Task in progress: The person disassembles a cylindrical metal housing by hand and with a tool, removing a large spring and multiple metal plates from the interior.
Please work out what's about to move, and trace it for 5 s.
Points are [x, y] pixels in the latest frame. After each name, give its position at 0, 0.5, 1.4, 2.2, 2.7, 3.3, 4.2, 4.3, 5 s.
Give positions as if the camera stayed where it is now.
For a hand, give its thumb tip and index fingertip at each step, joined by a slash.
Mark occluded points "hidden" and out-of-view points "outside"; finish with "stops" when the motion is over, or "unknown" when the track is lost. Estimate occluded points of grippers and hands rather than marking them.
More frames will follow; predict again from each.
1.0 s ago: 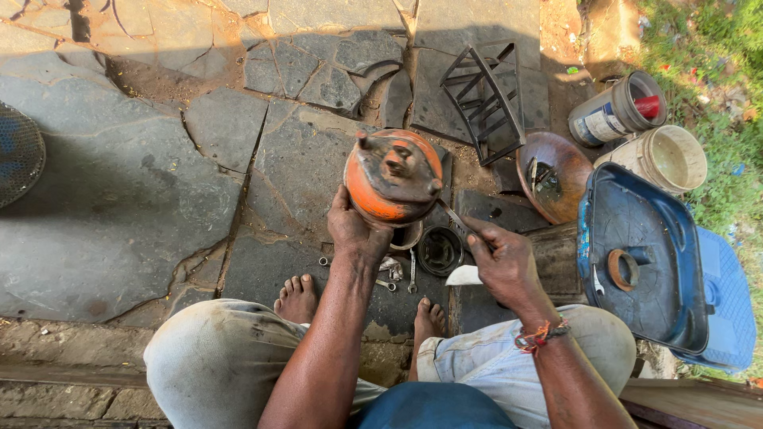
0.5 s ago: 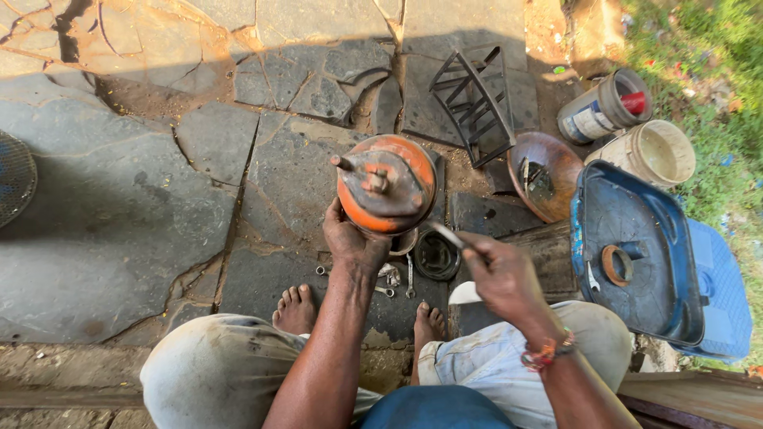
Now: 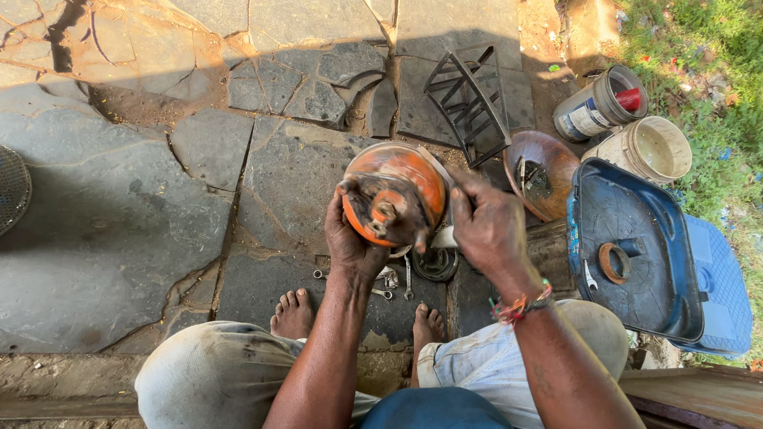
orange metal housing with spring and plate: [395, 195] [428, 214] [413, 204] [388, 191] [384, 195] [387, 199] [384, 206] [388, 208] [380, 207]
thin flat metal scraper blade: [446, 175] [468, 177] [512, 179] [448, 254] hidden hidden hidden hidden hidden
small white cloth: [445, 238] [455, 260] [485, 270] [468, 311] [391, 301] [388, 318] [407, 321] [383, 320] [393, 322]
left hand: [339, 190]/[368, 176] [369, 196]/[405, 189] [368, 183]/[403, 173] [332, 200]/[380, 178] [325, 203]/[366, 180] [329, 199]/[357, 180] [330, 205]/[356, 187] [330, 207]/[356, 187] [327, 205]/[351, 181]
right hand: [457, 193]/[452, 170] [480, 210]/[472, 198] [529, 214]/[515, 199] [469, 272]/[460, 254] [395, 265]/[395, 263] [388, 271]/[390, 275] [398, 290]/[392, 277] [386, 282]/[387, 266] [380, 292]/[369, 279]

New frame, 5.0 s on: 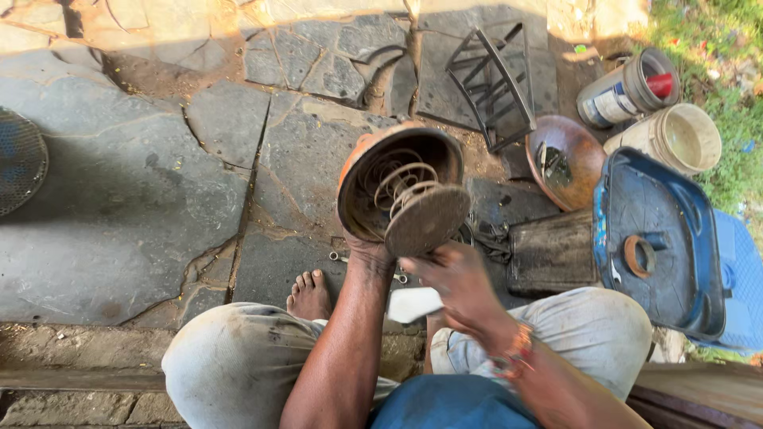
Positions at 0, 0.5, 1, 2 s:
thin flat metal scraper blade: hidden [375, 237] [379, 265] hidden
small white cloth: [412, 304] [419, 321] [425, 329] [417, 298]
left hand: [344, 182]/[370, 158] [332, 181]/[369, 155] [326, 176]/[376, 140] [339, 181]/[376, 146]
right hand: [400, 273]/[389, 260] [416, 267]/[408, 264] [409, 281]/[398, 270] [418, 255]/[413, 249]

